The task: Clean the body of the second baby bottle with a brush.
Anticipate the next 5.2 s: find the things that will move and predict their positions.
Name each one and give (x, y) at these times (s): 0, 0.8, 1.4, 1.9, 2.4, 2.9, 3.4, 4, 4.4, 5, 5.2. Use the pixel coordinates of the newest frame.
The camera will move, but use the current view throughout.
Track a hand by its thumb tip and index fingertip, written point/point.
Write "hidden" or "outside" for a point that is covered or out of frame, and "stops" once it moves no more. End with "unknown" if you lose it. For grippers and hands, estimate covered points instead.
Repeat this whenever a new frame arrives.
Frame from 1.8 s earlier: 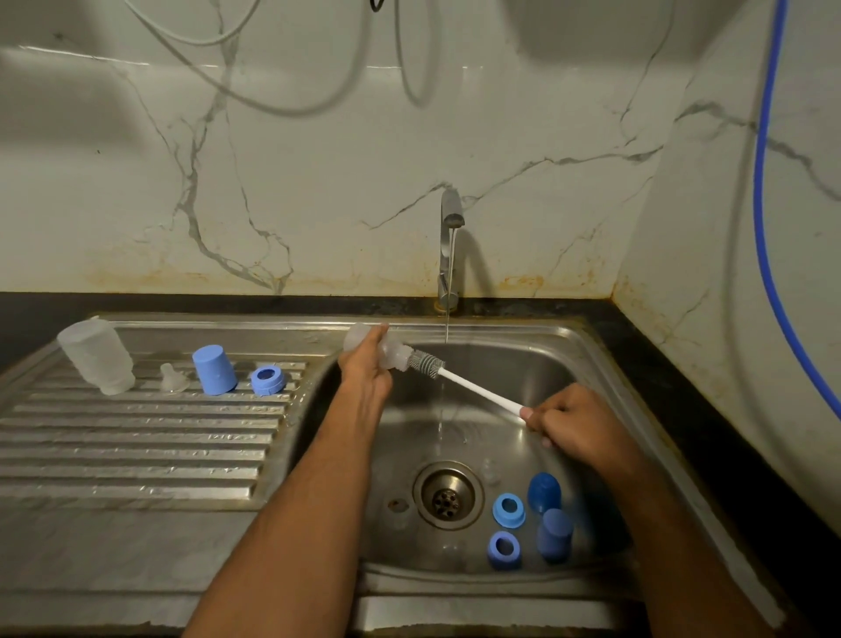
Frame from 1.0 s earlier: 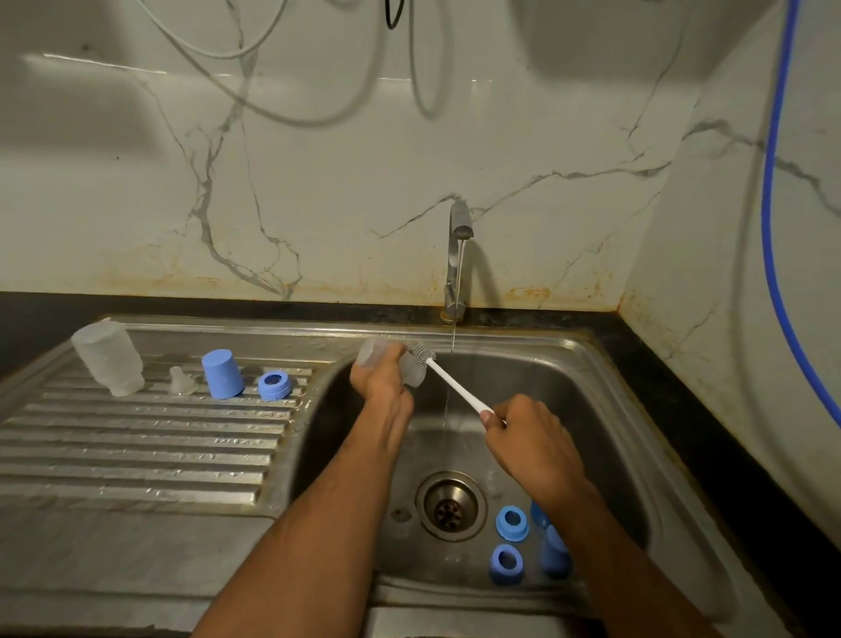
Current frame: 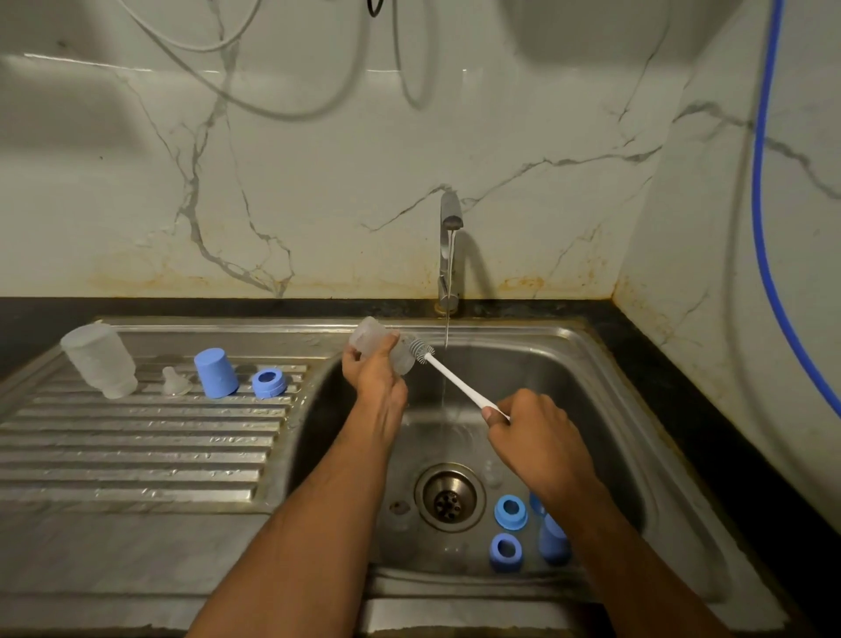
small clear baby bottle: (382, 346) (383, 336) (386, 346) (382, 340) (391, 359) (397, 351) (393, 358) (396, 362) (378, 352) (402, 360) (399, 356)
white bottle brush with grey bristles: (459, 383) (455, 367) (451, 376) (479, 372) (455, 384) (461, 381) (453, 386) (444, 384) (446, 383) (453, 382) (450, 370)
left hand: (400, 334)/(370, 334) (395, 327)/(372, 332) (400, 337)/(391, 335) (391, 325)/(369, 334) (369, 329)/(384, 347) (381, 325)/(388, 344) (372, 322)/(393, 341) (375, 329)/(391, 346) (351, 323)/(374, 338) (383, 327)/(391, 348) (381, 328)/(393, 340)
right hand: (487, 406)/(502, 429) (477, 393)/(491, 412) (477, 399)/(490, 418) (510, 395)/(526, 418) (494, 407)/(505, 434) (492, 405)/(500, 425) (488, 412)/(493, 433) (479, 410)/(488, 434) (480, 408)/(488, 432) (482, 406)/(491, 430) (476, 395)/(484, 418)

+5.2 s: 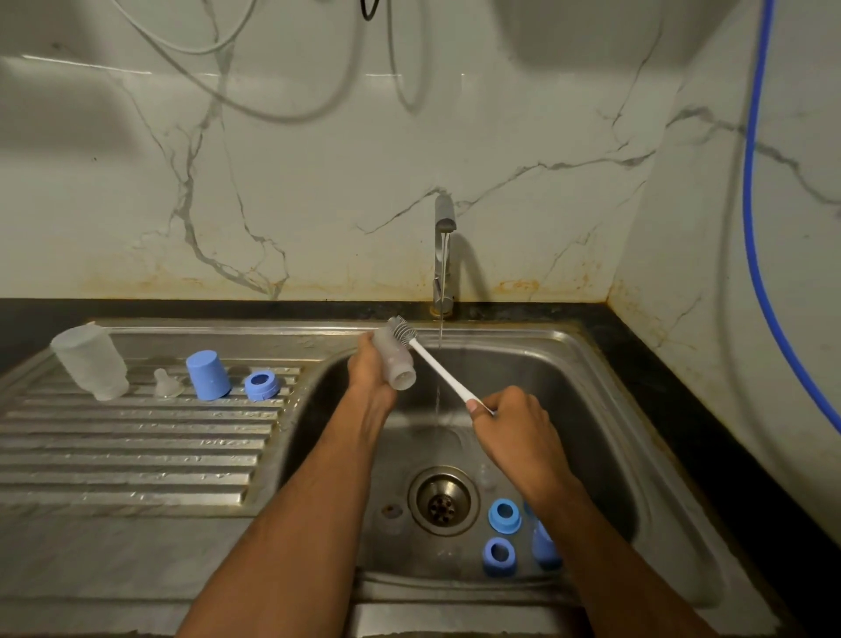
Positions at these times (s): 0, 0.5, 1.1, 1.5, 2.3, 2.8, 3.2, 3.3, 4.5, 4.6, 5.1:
small clear baby bottle: (393, 358) (391, 358) (393, 367) (382, 364) (389, 358) (388, 359) (396, 358) (382, 353) (414, 377) (423, 381) (412, 377)
white bottle brush with grey bristles: (443, 372) (449, 377) (457, 390) (441, 390) (442, 384) (440, 384) (441, 373) (442, 384) (473, 388) (475, 381) (468, 384)
left hand: (375, 330)/(387, 343) (383, 316)/(377, 345) (385, 327)/(390, 357) (371, 327)/(371, 352) (369, 323)/(388, 339) (375, 320)/(389, 341) (380, 326)/(395, 353) (371, 321)/(384, 351) (431, 382)/(417, 360) (440, 387)/(428, 364) (423, 381)/(416, 361)
right hand: (468, 397)/(476, 420) (479, 403)/(487, 429) (495, 412)/(509, 440) (471, 412)/(483, 439) (470, 407)/(480, 436) (465, 406)/(480, 434) (466, 400)/(477, 426) (471, 410)/(480, 438) (515, 411)/(524, 437) (514, 402)/(524, 429) (506, 406)/(517, 434)

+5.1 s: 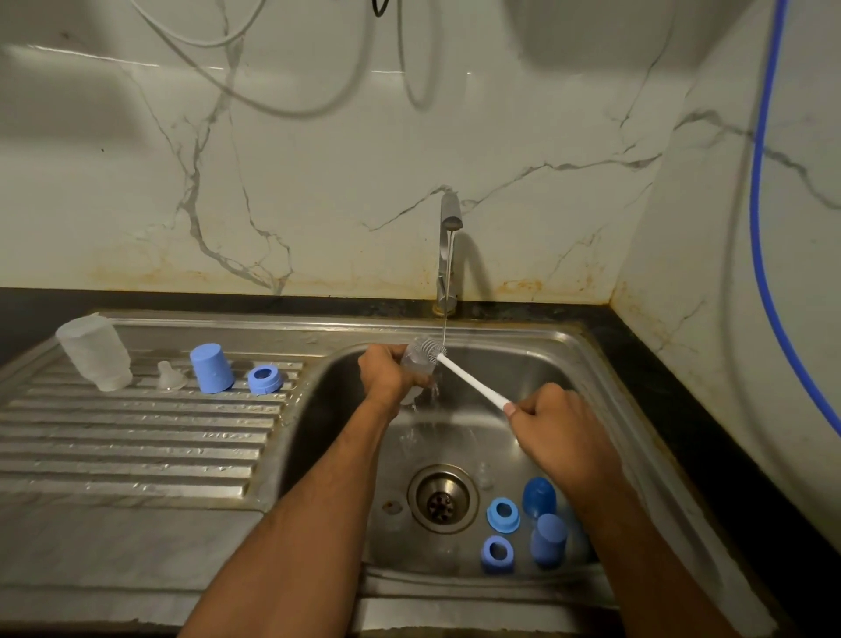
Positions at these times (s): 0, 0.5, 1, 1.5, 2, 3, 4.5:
small clear baby bottle: (417, 374) (430, 374) (445, 380) (440, 377) (441, 380) stops
white bottle brush with grey bristles: (473, 381) (486, 382) (505, 380) (504, 374) stops
left hand: (427, 378)/(421, 358) (445, 380)/(435, 359) (462, 388)/(442, 356) (457, 378)/(433, 349) (446, 361)/(415, 367) (445, 404)/(433, 372) (452, 404)/(437, 369)
right hand: (511, 404)/(522, 432) (526, 397)/(536, 423) (536, 401)/(543, 428) (534, 395)/(541, 422) stops

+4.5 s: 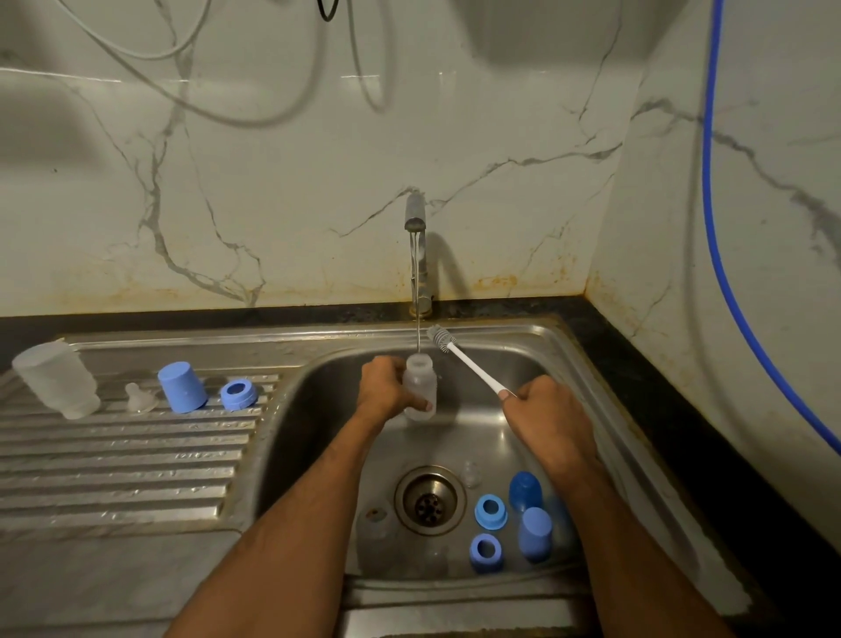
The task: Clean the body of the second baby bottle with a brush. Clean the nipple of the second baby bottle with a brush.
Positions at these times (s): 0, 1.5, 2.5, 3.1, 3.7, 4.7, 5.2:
small clear baby bottle: (419, 387) (360, 373) (78, 394) (88, 398) (83, 405) (25, 422) (25, 422)
white bottle brush with grey bristles: (478, 370) (433, 417) (95, 394) (98, 389) (95, 398) (216, 395) (446, 399)
left hand: (429, 407)/(411, 373) (370, 382)/(338, 342) (16, 428)/outside (31, 427)/outside (15, 435)/outside (124, 447)/(100, 411) (360, 438)/(351, 392)
right hand: (508, 391)/(518, 417) (464, 433)/(479, 451) (147, 429)/(167, 457) (144, 424)/(167, 450) (142, 432)/(162, 460) (264, 430)/(290, 462) (486, 431)/(508, 458)

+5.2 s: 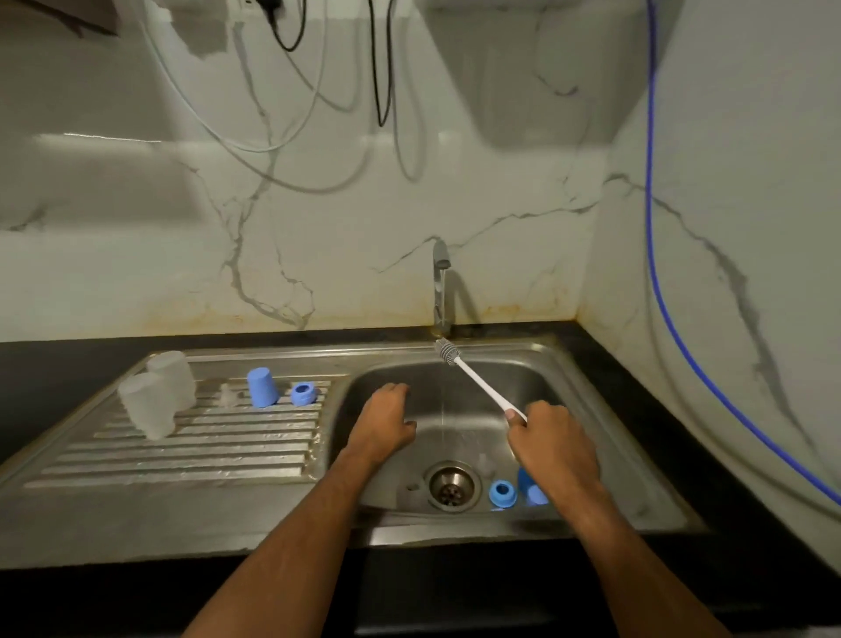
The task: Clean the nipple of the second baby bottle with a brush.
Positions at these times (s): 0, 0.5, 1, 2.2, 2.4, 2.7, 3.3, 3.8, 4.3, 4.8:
white bottle brush with grey bristles: (485, 385) (515, 385) (515, 395) (498, 382) (491, 383) (474, 391) (464, 391) stops
clear bottle nipple: hidden hidden (495, 469) (423, 382) (420, 380) (415, 370) (416, 367) (424, 361) stops
left hand: (418, 422)/(410, 389) (486, 444)/(490, 424) (487, 464)/(495, 460) (415, 381)/(421, 376) (418, 377)/(418, 373) (414, 363)/(416, 364) (413, 365)/(421, 361) (419, 361)/(427, 354) (415, 343)/(422, 342) (419, 345)/(426, 344)
right hand: (512, 406)/(528, 428) (542, 398)/(553, 413) (539, 409)/(551, 424) (522, 396)/(534, 410) (517, 401)/(531, 422) (505, 404)/(517, 419) (495, 409)/(498, 428) (496, 411)/(494, 432) (493, 406)/(484, 429) (494, 409)/(484, 431)

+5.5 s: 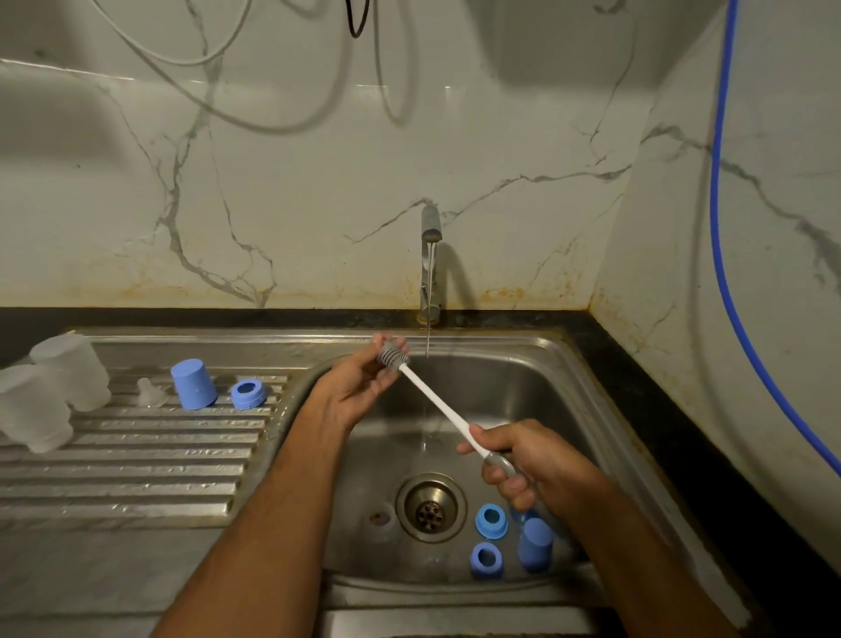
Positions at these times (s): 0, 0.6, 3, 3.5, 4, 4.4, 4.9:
white bottle brush with grey bristles: (443, 406) (441, 413) (486, 406) stops
clear bottle nipple: (389, 350) (388, 359) hidden (422, 387) (431, 396) (424, 389) (440, 396)
right hand: (473, 431)/(463, 457) (468, 436)/(458, 460) (508, 434)/(511, 449) (513, 427)/(517, 445) stops

